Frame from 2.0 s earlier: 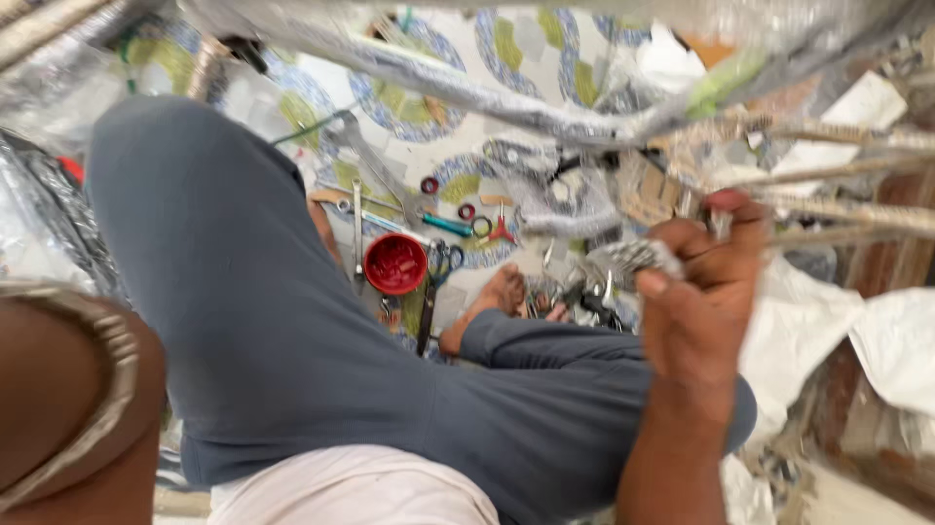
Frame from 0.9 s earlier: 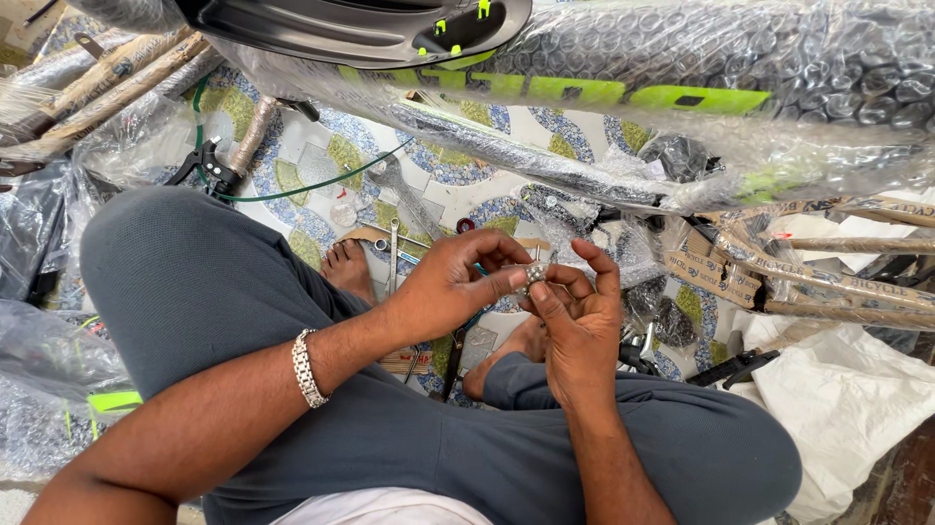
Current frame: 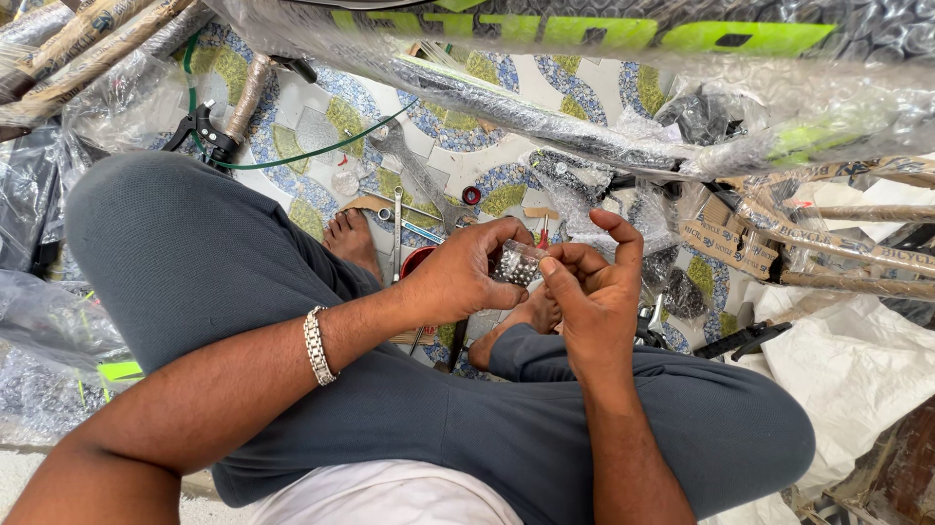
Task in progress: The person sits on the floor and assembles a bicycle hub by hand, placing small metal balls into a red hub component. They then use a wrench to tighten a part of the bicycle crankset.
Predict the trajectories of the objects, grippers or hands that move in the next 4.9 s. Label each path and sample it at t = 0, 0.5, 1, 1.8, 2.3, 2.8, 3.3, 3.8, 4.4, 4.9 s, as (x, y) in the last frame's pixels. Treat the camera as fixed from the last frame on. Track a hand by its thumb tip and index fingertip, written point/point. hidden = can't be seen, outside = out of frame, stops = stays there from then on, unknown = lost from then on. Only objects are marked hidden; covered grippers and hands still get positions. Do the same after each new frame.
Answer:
small clear bag of ball bearings: (517, 264) (524, 267) (533, 265) (567, 302) (589, 324) (583, 276) (591, 262) (607, 283) (616, 278) (622, 275)
left hand: (521, 297)/(527, 260) (526, 304)/(533, 259) (540, 272)/(536, 253) (566, 364)/(582, 354) (593, 321)/(592, 316) (603, 288)/(596, 277) (614, 270)/(610, 264) (624, 253)/(621, 258) (642, 224)/(642, 236) (637, 225)/(640, 243)
right hand: (551, 265)/(595, 217) (556, 265)/(596, 220) (551, 270)/(593, 221) (588, 343)/(619, 312) (613, 323)/(644, 315) (626, 284)/(667, 274) (641, 276)/(678, 268) (634, 274)/(698, 256) (635, 263)/(685, 273) (660, 271)/(696, 258)

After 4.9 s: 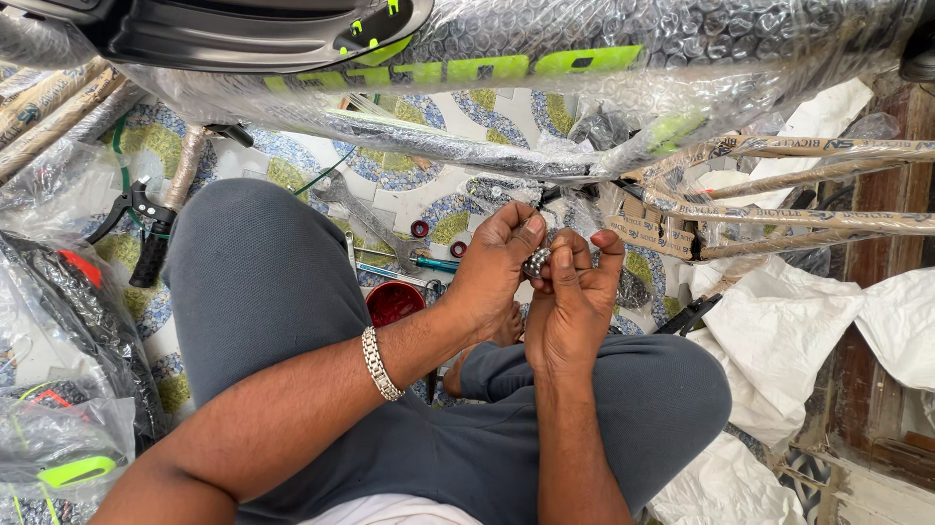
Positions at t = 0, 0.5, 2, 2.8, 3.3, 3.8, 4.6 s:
small clear bag of ball bearings: (536, 261) (533, 263) (479, 288) (479, 289) (492, 278) (488, 253) hidden
handful of loose steel balls: hidden hidden hidden hidden (510, 294) (558, 296) (608, 314)
left hand: (540, 216)/(546, 231) (534, 217)/(543, 231) (484, 267)/(475, 258) (475, 307)/(492, 267) (487, 302)/(510, 263) (469, 263)/(497, 224) (478, 299)/(481, 283)
right hand: (564, 251)/(592, 236) (570, 267)/(598, 246) (526, 271)/(498, 258) (505, 276)/(486, 265) (538, 279)/(519, 265) (588, 284)/(572, 273) (629, 299)/(615, 297)

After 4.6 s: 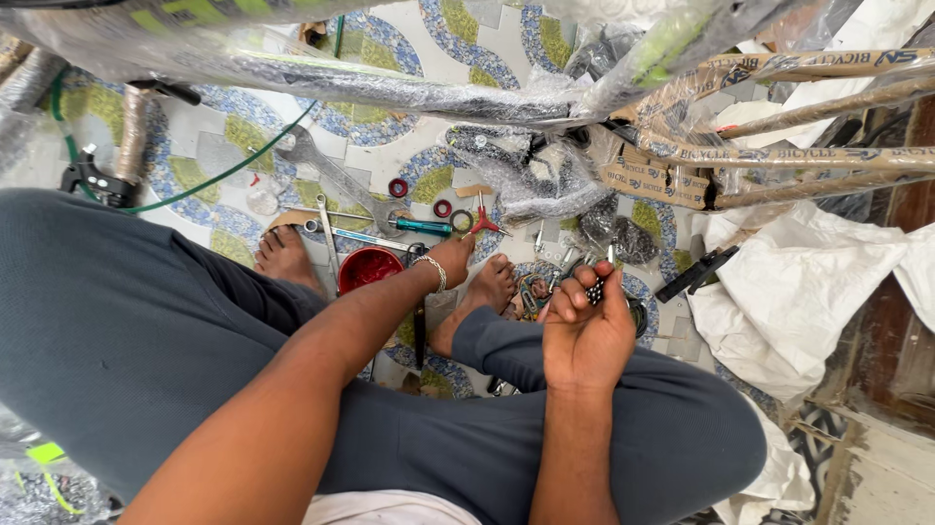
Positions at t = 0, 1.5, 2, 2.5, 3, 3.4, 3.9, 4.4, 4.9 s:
handful of loose steel balls: (595, 292) (544, 277) (546, 283) (462, 291) (439, 284) (436, 287) (431, 267) (426, 248) (434, 249)
red greased bearing cup: (443, 209) (446, 192) (482, 256) (416, 263) (387, 260) (361, 262) (352, 263) (371, 267) (373, 262)
left hand: (464, 263)/(467, 244) (441, 200)/(447, 180) (464, 270)/(492, 232) (402, 275)/(421, 233) (383, 244)/(414, 248) (356, 246)/(400, 245) (355, 242)/(387, 253) (376, 247)/(402, 254) (377, 244)/(403, 253)
right hand: (621, 273)/(603, 272) (563, 262)/(549, 251) (554, 260)/(538, 248) (461, 259)/(452, 245) (436, 255)/(431, 241) (432, 253)/(419, 248) (424, 262)/(413, 257) (405, 254)/(397, 252) (409, 255)/(404, 248)

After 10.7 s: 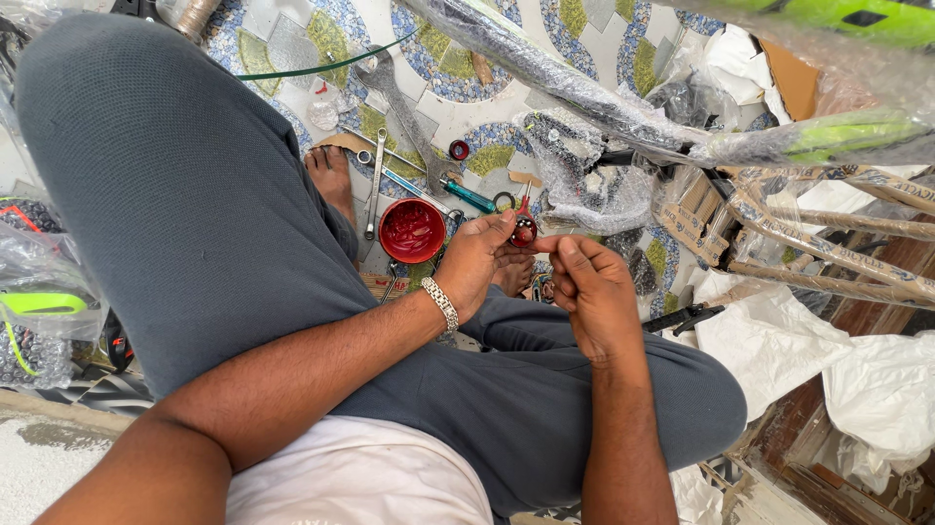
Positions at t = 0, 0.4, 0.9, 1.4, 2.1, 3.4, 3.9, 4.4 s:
right hand: (564, 241)/(542, 243) (557, 259)/(534, 229) (548, 263)/(530, 225) (544, 265)/(531, 222) (549, 271)/(532, 231) (578, 265)/(561, 228) stops

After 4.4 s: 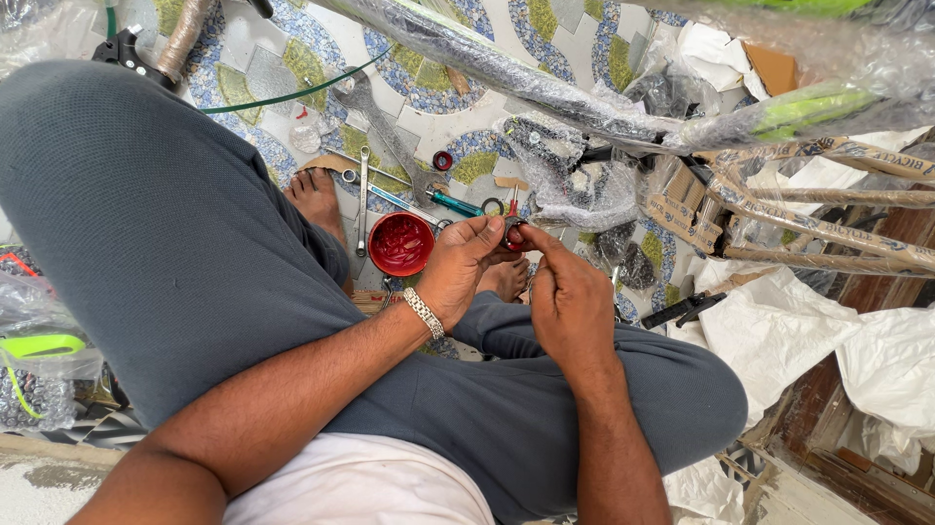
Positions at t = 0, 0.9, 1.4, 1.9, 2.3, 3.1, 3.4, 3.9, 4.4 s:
handful of loose steel balls: hidden (543, 292) (560, 268) (563, 268) (563, 268) (557, 282) (559, 275) (562, 262) (542, 280)
right hand: (548, 261)/(528, 227) (556, 267)/(538, 261) (570, 255)/(558, 239) (572, 253)/(561, 236) (572, 254)/(561, 238) (564, 249)/(552, 243) (544, 241)/(536, 235) stops

